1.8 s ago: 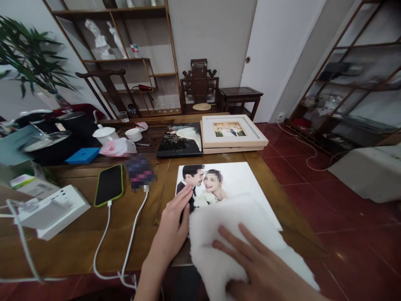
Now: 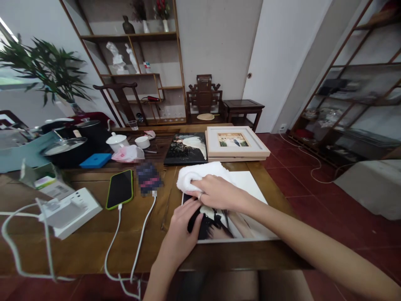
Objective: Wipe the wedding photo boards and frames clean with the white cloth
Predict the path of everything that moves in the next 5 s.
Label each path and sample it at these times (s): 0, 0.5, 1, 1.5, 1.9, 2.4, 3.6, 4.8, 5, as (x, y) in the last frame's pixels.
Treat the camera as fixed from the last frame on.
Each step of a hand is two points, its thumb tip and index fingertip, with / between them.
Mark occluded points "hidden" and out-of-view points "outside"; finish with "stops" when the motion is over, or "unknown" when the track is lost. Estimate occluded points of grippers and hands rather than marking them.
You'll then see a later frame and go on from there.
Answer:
white cloth: (202, 177) (248, 170) (277, 242) (247, 171) (269, 216) (257, 195) (238, 178) (224, 175) (226, 186)
right hand: (193, 190)/(195, 192) (244, 176)/(242, 180) (300, 290)/(287, 295) (244, 177)/(245, 183) (274, 242)/(262, 240) (260, 216)/(250, 216) (234, 193)/(226, 192) (215, 191)/(210, 190) (217, 204)/(211, 198)

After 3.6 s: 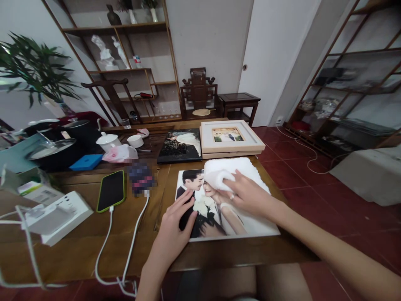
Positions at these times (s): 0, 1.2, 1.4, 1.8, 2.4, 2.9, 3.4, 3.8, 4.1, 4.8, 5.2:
white cloth: (232, 175) (218, 172) (220, 183) (248, 243) (231, 174) (228, 234) (216, 175) (195, 175) (238, 170) (270, 231) (247, 172)
left hand: (195, 212)/(199, 200) (191, 210)/(197, 197) (191, 210)/(196, 196) (191, 211)/(197, 197) (188, 209)/(195, 192) (183, 206)/(186, 187) (195, 213)/(197, 196) (195, 214)/(200, 202) stops
right hand: (228, 190)/(220, 189) (209, 189)/(204, 188) (211, 202)/(205, 196) (246, 281)/(233, 276) (221, 190)/(214, 187) (230, 294)/(224, 283) (208, 185)/(211, 191) (190, 191)/(192, 192) (234, 182)/(232, 185) (295, 278)/(285, 287) (240, 182)/(242, 185)

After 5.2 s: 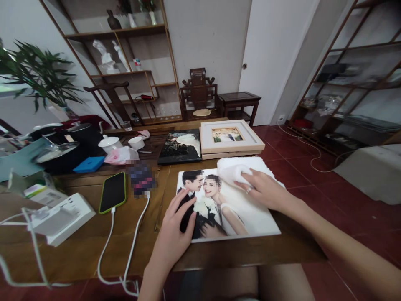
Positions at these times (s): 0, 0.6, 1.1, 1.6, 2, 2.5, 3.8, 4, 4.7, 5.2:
white cloth: (246, 172) (269, 221) (244, 171) (268, 223) (247, 189) (249, 188) (253, 240) (243, 216) (228, 197) (231, 198)
right hand: (239, 183)/(241, 186) (273, 258)/(262, 259) (237, 182)/(234, 184) (270, 260)/(261, 262) (244, 214)/(241, 216) (245, 211)/(237, 212) (244, 274)/(244, 281) (240, 252)/(232, 251) (224, 222)/(214, 218) (229, 224)/(219, 222)

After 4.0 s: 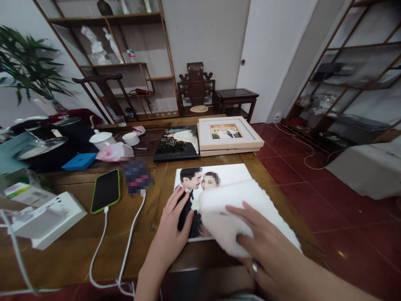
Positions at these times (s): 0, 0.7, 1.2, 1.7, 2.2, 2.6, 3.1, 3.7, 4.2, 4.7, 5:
white cloth: (243, 214) (228, 195) (230, 196) (216, 181) (248, 217) (237, 170) (223, 236) (218, 169) (215, 168) (264, 212) (259, 214)
left hand: (191, 211)/(193, 193) (191, 211)/(192, 192) (191, 211)/(192, 193) (185, 209)/(192, 192) (186, 210)/(192, 194) (186, 209)/(192, 191) (176, 207)/(178, 186) (188, 210)/(193, 196) stops
right hand: (240, 252)/(232, 250) (223, 221)/(212, 217) (229, 223)/(219, 221) (209, 200)/(203, 199) (252, 251)/(243, 250) (224, 181)/(221, 182) (221, 299)/(215, 283) (210, 180)/(210, 184) (213, 179)/(210, 182) (268, 242)/(257, 244) (265, 243)/(254, 245)

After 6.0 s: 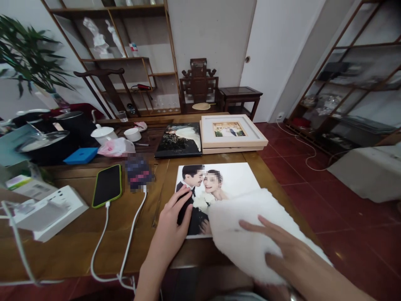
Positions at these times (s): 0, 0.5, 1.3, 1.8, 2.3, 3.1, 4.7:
white cloth: (239, 170) (232, 168) (232, 182) (226, 197) (258, 190) (246, 225) (272, 238)
left hand: (191, 205)/(195, 193) (190, 206)/(195, 193) (190, 206)/(195, 194) (187, 205)/(193, 191) (189, 205)/(193, 192) (163, 194)/(166, 180) (172, 198)/(170, 190)

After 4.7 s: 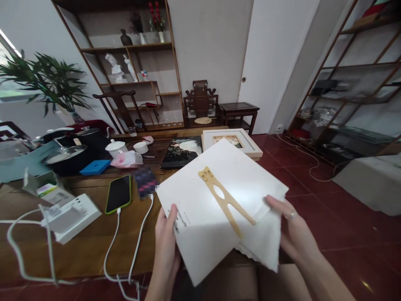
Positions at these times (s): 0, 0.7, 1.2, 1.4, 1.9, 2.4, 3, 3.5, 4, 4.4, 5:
white cloth: (264, 238) (309, 193) (274, 180) (252, 202) (249, 201) (246, 187) (267, 240) (240, 180) (269, 237) (242, 182) (260, 224)
white wedding portrait photo board: (219, 205) (212, 224) (215, 217) (216, 216) (218, 213) stops
left hand: (177, 203)/(175, 197) (176, 203)/(176, 198) (193, 216)/(185, 203) (193, 215)/(184, 200) (189, 214)/(177, 201) (194, 216)/(195, 198) (193, 214)/(194, 198) stops
right hand: (267, 195)/(255, 188) (313, 190)/(314, 187) (286, 196)/(273, 195) (259, 214)/(254, 226) (260, 226)/(241, 223) (253, 204)/(234, 202) (269, 271)/(257, 276) (234, 196)/(226, 191) (276, 273)/(261, 276) (237, 198)/(232, 197) (257, 256)/(245, 253)

